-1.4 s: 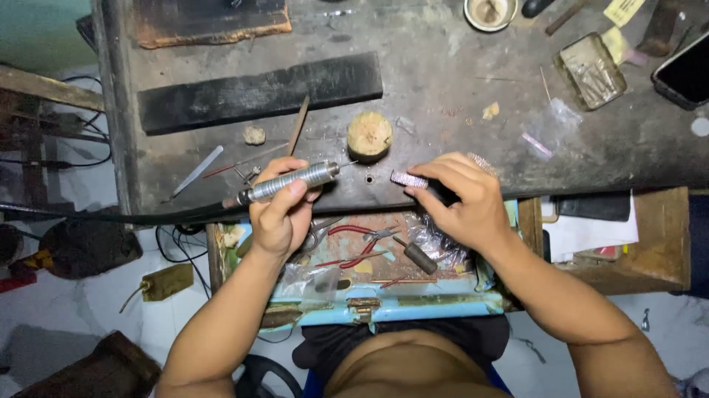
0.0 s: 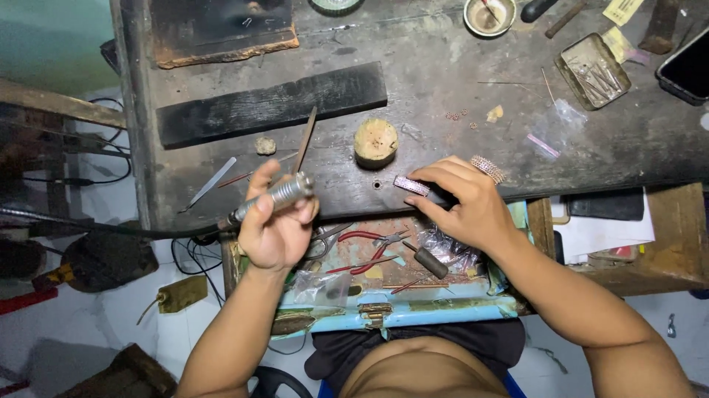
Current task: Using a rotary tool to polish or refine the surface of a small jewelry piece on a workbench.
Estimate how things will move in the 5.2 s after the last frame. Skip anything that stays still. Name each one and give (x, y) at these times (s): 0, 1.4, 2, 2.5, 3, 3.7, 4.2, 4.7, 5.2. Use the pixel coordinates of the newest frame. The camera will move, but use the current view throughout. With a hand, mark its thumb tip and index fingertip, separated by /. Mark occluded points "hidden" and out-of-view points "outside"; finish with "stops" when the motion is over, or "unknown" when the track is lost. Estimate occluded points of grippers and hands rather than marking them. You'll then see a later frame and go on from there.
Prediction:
silver rotary tool handpiece with flexible shaft: (275, 198) (317, 189) (328, 194) (329, 193) (332, 194) (336, 192) (337, 185) (339, 177) (343, 173)
curved studded jewelry piece: (411, 186) (399, 140) (395, 140) (391, 139) stops
left hand: (269, 201)/(275, 166) (350, 172)/(341, 151) (366, 173)/(354, 157) (365, 170)/(354, 157) (366, 172)/(356, 157) (369, 167)/(362, 154) (374, 160)/(363, 149) (377, 154)/(366, 148) (378, 155)/(365, 150)
right hand: (408, 195)/(411, 179) (391, 150)/(394, 134) (390, 142)/(395, 134) (391, 141)/(396, 137) (392, 142)/(396, 141) stops

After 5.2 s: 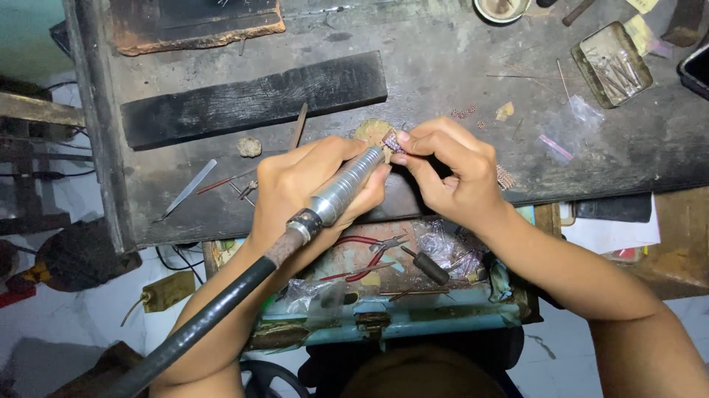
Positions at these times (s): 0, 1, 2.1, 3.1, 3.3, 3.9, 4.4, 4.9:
silver rotary tool handpiece with flexible shaft: (341, 189) (315, 208) (313, 206) (304, 199) (292, 201) (306, 207) stops
curved studded jewelry piece: (392, 142) (438, 184) (442, 196) (417, 176) (395, 162) (385, 157) stops
left hand: (381, 169)/(367, 163) (357, 185)/(349, 166) (354, 182)/(349, 158) (348, 177)/(337, 151) (343, 178)/(331, 155) (354, 186)/(345, 168) (360, 182)/(347, 168) (363, 184)/(348, 171)
right hand: (399, 149)/(403, 149) (430, 193)/(444, 172) (460, 195)/(444, 185) (416, 189)/(431, 163) (388, 171)/(404, 158) (384, 165)/(395, 167) (385, 168)/(396, 170) (390, 165)/(394, 172)

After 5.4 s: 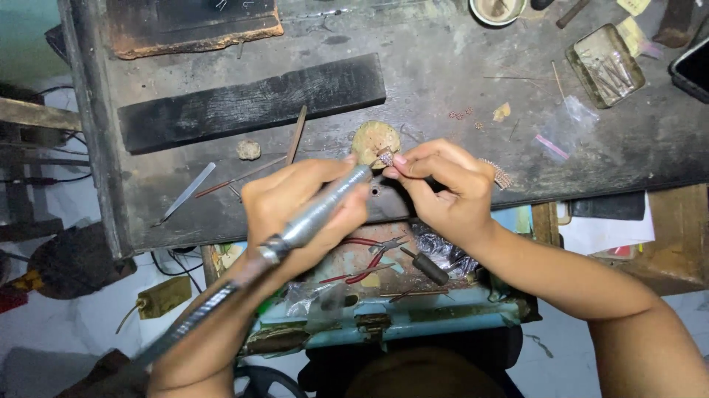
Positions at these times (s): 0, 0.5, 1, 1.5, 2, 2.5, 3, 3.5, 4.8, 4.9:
silver rotary tool handpiece with flexible shaft: (317, 212) (215, 173) (159, 166) (91, 178) (177, 158) (154, 181) (226, 173) (252, 184) (326, 231) (327, 230)
curved studded jewelry piece: (387, 158) (431, 145) (583, 55) (514, 116) (366, 208) (375, 196) (388, 191) (396, 165) (387, 160) (388, 160)
left hand: (365, 188)/(354, 164) (262, 148)/(266, 150) (181, 137)/(186, 147) (143, 143)/(146, 162) (209, 143)/(203, 164) (192, 144)/(192, 161) (243, 163)/(255, 169) (281, 171)/(295, 162) (369, 205)/(354, 191) (367, 206)/(350, 193)
right hand: (388, 168)/(397, 172) (442, 154)/(430, 163) (556, 50)/(573, 31) (488, 122)/(503, 121) (361, 230)/(360, 225) (379, 207)/(371, 205) (386, 201)/(391, 181) (394, 176)/(403, 156) (390, 163)/(397, 166) (391, 163)/(397, 166)

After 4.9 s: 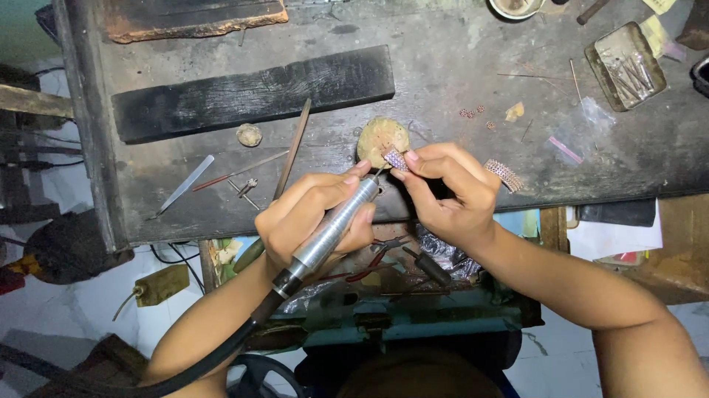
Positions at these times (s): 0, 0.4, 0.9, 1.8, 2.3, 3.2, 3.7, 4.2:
silver rotary tool handpiece with flexible shaft: (329, 233) (337, 238) (350, 233) (291, 211) (326, 234) (335, 234) (347, 231) (327, 234)
left hand: (373, 209)/(355, 194) (381, 205)/(365, 195) (390, 195)/(378, 193) (342, 192)/(319, 163) (375, 211)/(356, 205) (374, 204)/(362, 197) (379, 195)/(373, 194) (376, 203)/(357, 204)

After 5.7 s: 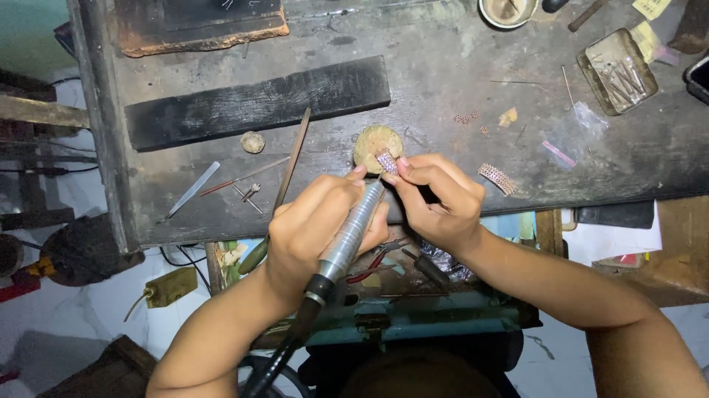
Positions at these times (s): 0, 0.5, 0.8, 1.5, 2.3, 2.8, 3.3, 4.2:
silver rotary tool handpiece with flexible shaft: (347, 239) (356, 239) (336, 245) (336, 244) (353, 247) (372, 251) (331, 246) (334, 239)
left hand: (379, 201)/(369, 202) (380, 192)/(364, 210) (364, 202)/(355, 210) (363, 200)/(358, 200) (382, 203)/(368, 197) (387, 201)/(378, 203) (368, 209)/(354, 208) (369, 200)/(357, 198)

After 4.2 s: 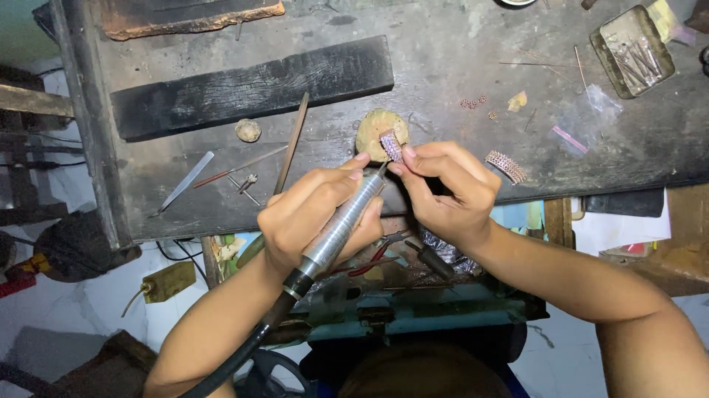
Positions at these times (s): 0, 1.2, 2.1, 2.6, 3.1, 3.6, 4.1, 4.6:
silver rotary tool handpiece with flexible shaft: (336, 232) (291, 233) (175, 166) (194, 186) (334, 234) (330, 231) (332, 230) (341, 233)
left hand: (372, 190)/(360, 188) (337, 186)/(339, 191) (210, 136)/(202, 163) (235, 136)/(219, 131) (382, 210)/(364, 192) (378, 203)/(361, 191) (377, 202)/(361, 192) (382, 200)/(371, 190)

